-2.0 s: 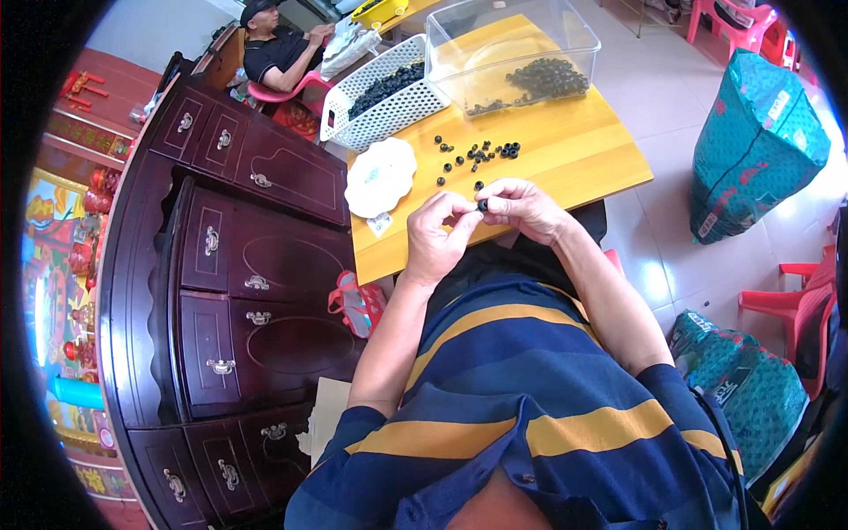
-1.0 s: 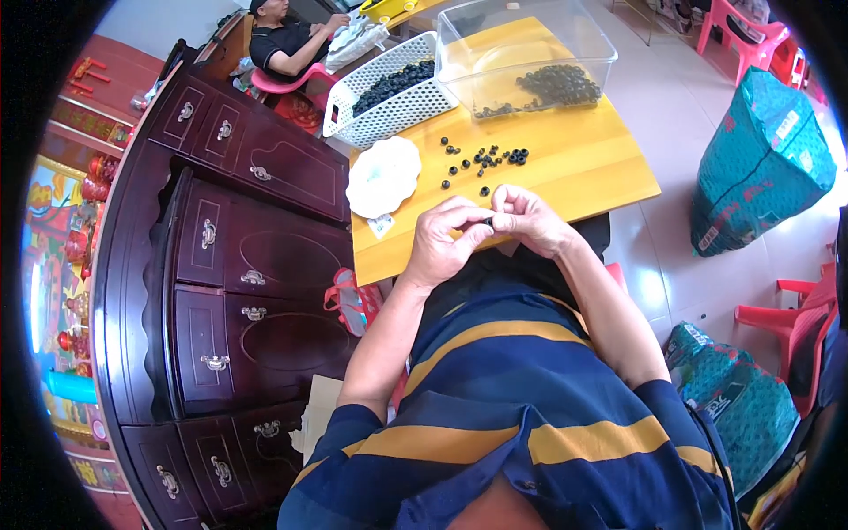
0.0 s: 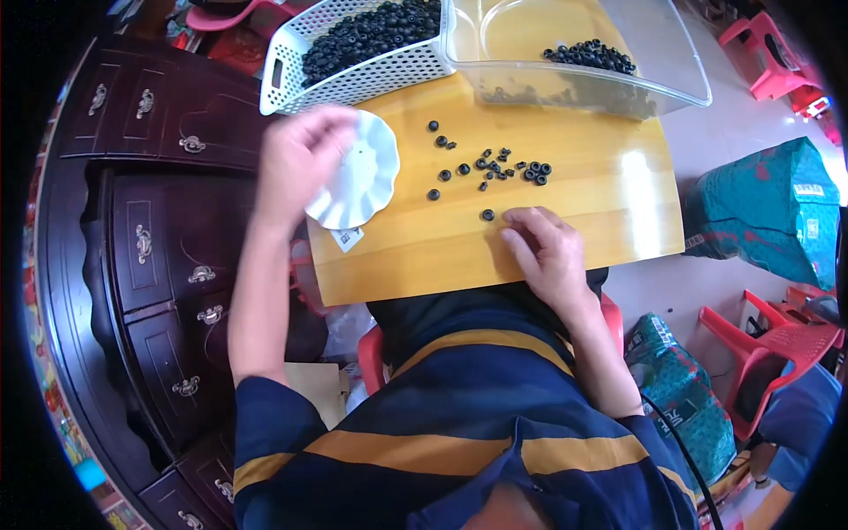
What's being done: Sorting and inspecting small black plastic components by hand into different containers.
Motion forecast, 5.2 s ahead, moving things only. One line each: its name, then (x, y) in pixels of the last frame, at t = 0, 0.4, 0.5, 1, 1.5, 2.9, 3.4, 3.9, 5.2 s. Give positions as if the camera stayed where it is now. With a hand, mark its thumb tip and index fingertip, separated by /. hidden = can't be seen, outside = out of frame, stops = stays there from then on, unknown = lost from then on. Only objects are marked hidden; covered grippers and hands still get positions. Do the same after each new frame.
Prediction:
round black plastic shell: (488, 215) (494, 216) (499, 214) (512, 211) (521, 208) hidden hidden hidden (535, 240)
left hand: (345, 134)/(349, 120) (384, 191)/(385, 179) (346, 188)/(345, 177) (324, 181)/(320, 172) (332, 184)/(326, 180) (516, 235)/(513, 228) (521, 234)/(519, 226) (531, 243)/(532, 234) (532, 250)/(527, 232)
right hand: (509, 232)/(511, 220) (495, 221)/(497, 211) (500, 218)/(503, 210) (513, 221)/(508, 201) (520, 212)/(521, 206) (530, 231)/(521, 222) (529, 225)/(517, 225) (541, 230)/(528, 220) (541, 239)/(522, 229)

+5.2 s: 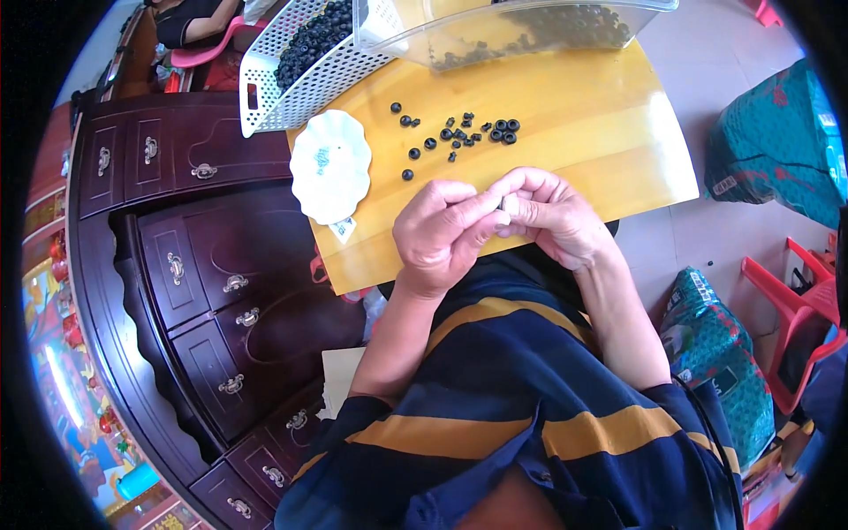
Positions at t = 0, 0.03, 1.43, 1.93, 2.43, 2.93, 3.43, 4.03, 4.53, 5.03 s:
round black plastic shell: (501, 204) (500, 204) (501, 185) (499, 197) (494, 216) (497, 220) (497, 238) hidden hidden hidden
round black plastic shell: (429, 143) (429, 143) (429, 143) (429, 143) (429, 143) (429, 143) (429, 143) (429, 143) (429, 143) (452, 166)
small black plastic insert: hidden hidden (474, 191) (490, 201) hidden hidden hidden hidden hidden hidden
left hand: (504, 215)/(494, 197) (505, 217)/(494, 196) (480, 199)/(467, 187) (496, 211)/(483, 200) (500, 240)/(490, 200) (509, 242)/(495, 217) (507, 257)/(492, 236) (326, 119)/(323, 103) (412, 158)/(408, 142) (453, 174)/(451, 159)
right hand: (512, 202)/(492, 194) (511, 200)/(493, 193) (513, 183)/(502, 174) (512, 195)/(500, 185) (503, 213)/(496, 200) (502, 217)/(514, 200) (505, 241)/(506, 209) (501, 210)/(497, 200) (498, 199)/(492, 197) (499, 196)/(492, 195)

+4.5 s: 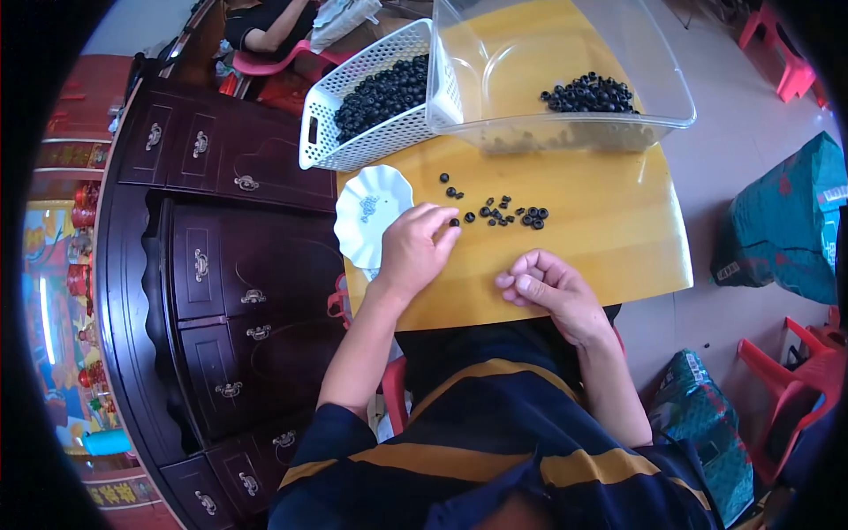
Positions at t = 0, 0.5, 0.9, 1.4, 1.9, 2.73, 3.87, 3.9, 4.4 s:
round black plastic shell: (469, 217) (487, 242) (522, 276) (526, 268) (526, 268) hidden hidden hidden hidden
tangle of tiny metal springs: hidden hidden hidden hidden hidden (506, 273) (522, 262) (525, 259) (543, 245)
left hand: (452, 227)/(451, 212) (486, 249)/(487, 235) (494, 276)/(494, 255) (365, 224)/(364, 217) (367, 227)/(363, 222) (501, 277)/(500, 272) (507, 253)/(506, 272) (509, 255)/(505, 269) (510, 255)/(503, 243)
right hand: (521, 277)/(516, 274) (522, 275)/(516, 272) (532, 268)/(525, 263) (535, 267)/(524, 255) (534, 266)/(524, 258) (511, 273)/(512, 280) (533, 260)/(530, 264) (534, 259)/(531, 263) (553, 245)/(547, 247)

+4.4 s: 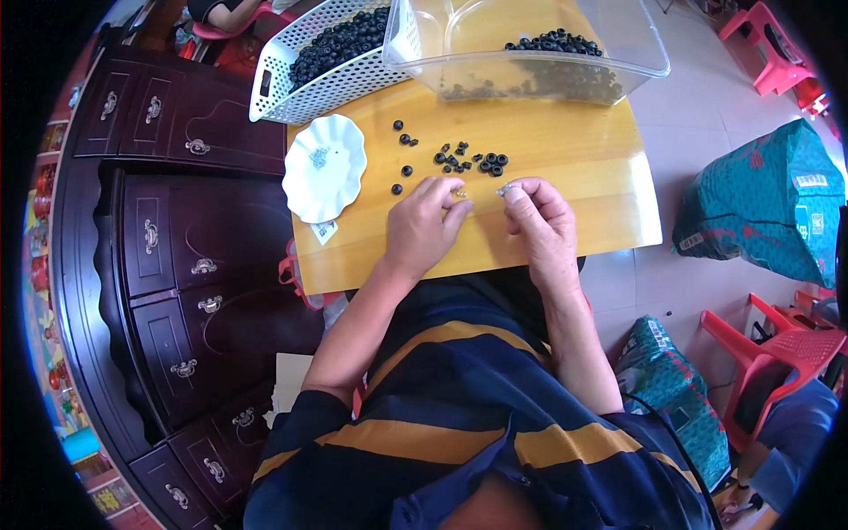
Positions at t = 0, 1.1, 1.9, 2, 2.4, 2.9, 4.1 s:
tangle of tiny metal springs: (502, 192) (470, 216) hidden hidden hidden (490, 199) (490, 199)
left hand: (466, 204)/(458, 191) (463, 222)/(465, 218) (465, 213)/(462, 222) (470, 219)/(467, 225) (490, 245)/(486, 243) (488, 245)/(483, 243) (511, 208)/(502, 212)
right hand: (513, 190)/(506, 193) (480, 214)/(479, 218) (498, 204)/(503, 200) (506, 200)/(512, 196) (511, 197)/(517, 190) (552, 177)/(535, 195) (533, 191)/(522, 185)

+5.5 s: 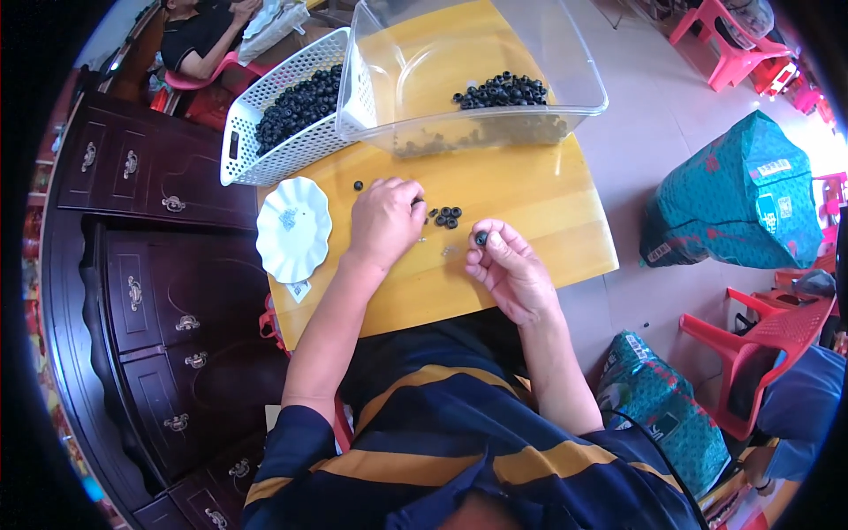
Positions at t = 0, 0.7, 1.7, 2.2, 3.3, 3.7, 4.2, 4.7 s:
round black plastic shell: (481, 238) (480, 239) (454, 251) (450, 251) (444, 263) (468, 255) (460, 261) (458, 260)
small black plastic insert: hidden (407, 209) hidden hidden hidden hidden (450, 267) (449, 266)
left hand: (419, 204)/(416, 199) (425, 207)/(418, 205) (451, 261)/(444, 251) (448, 264)/(440, 257) (442, 273)/(428, 271) (465, 264)/(454, 258) (452, 270)/(447, 262) (455, 272)/(445, 263)
right hand: (494, 234)/(479, 228) (494, 235)/(483, 232) (464, 246)/(454, 241) (461, 245)/(453, 240) (453, 258)/(445, 252) (483, 254)/(472, 241) (473, 259)/(468, 249) (475, 258)/(467, 252)

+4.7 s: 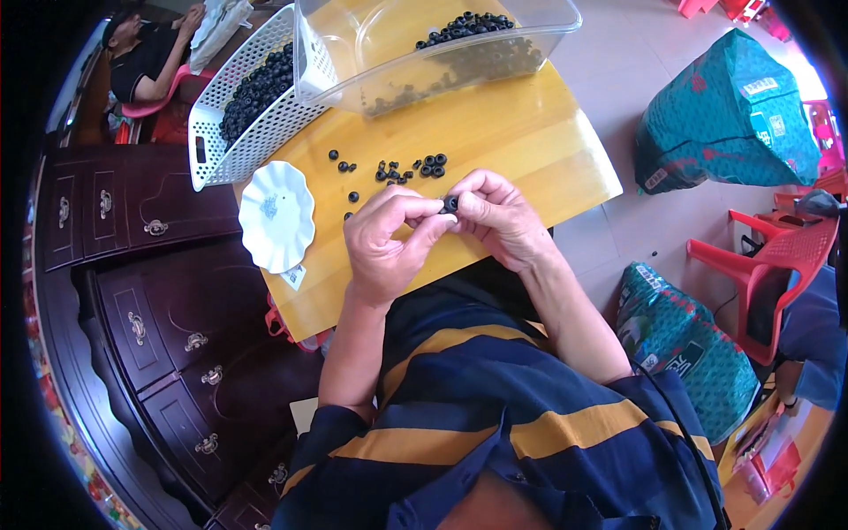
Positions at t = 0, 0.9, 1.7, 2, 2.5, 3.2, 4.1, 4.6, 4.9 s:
round black plastic shell: (450, 203) (445, 220) (436, 244) (248, 131) hidden hidden hidden hidden hidden
round black plastic shell: (354, 196) (354, 196) (354, 196) (354, 196) (354, 196) (431, 224) (464, 181) (454, 188) (450, 197)
tiny metal spring: hidden hidden (407, 195) (407, 195) (407, 195) (407, 195) (419, 195) (426, 195) hidden
left hand: (450, 217)/(437, 208) (457, 238)/(451, 211) (442, 253)/(436, 232) (254, 139)/(250, 120) (340, 198)/(335, 185) (432, 233)/(422, 215) (409, 200)/(405, 189) (423, 202)/(418, 192) (437, 210)/(433, 199)
right hand: (469, 198)/(460, 194) (457, 210)/(460, 199) (451, 240)/(455, 226) (470, 197)/(461, 191) (460, 206)/(453, 202) (442, 216)/(435, 215) (478, 178)/(461, 169) (467, 184)/(454, 178) (462, 194)/(448, 185)

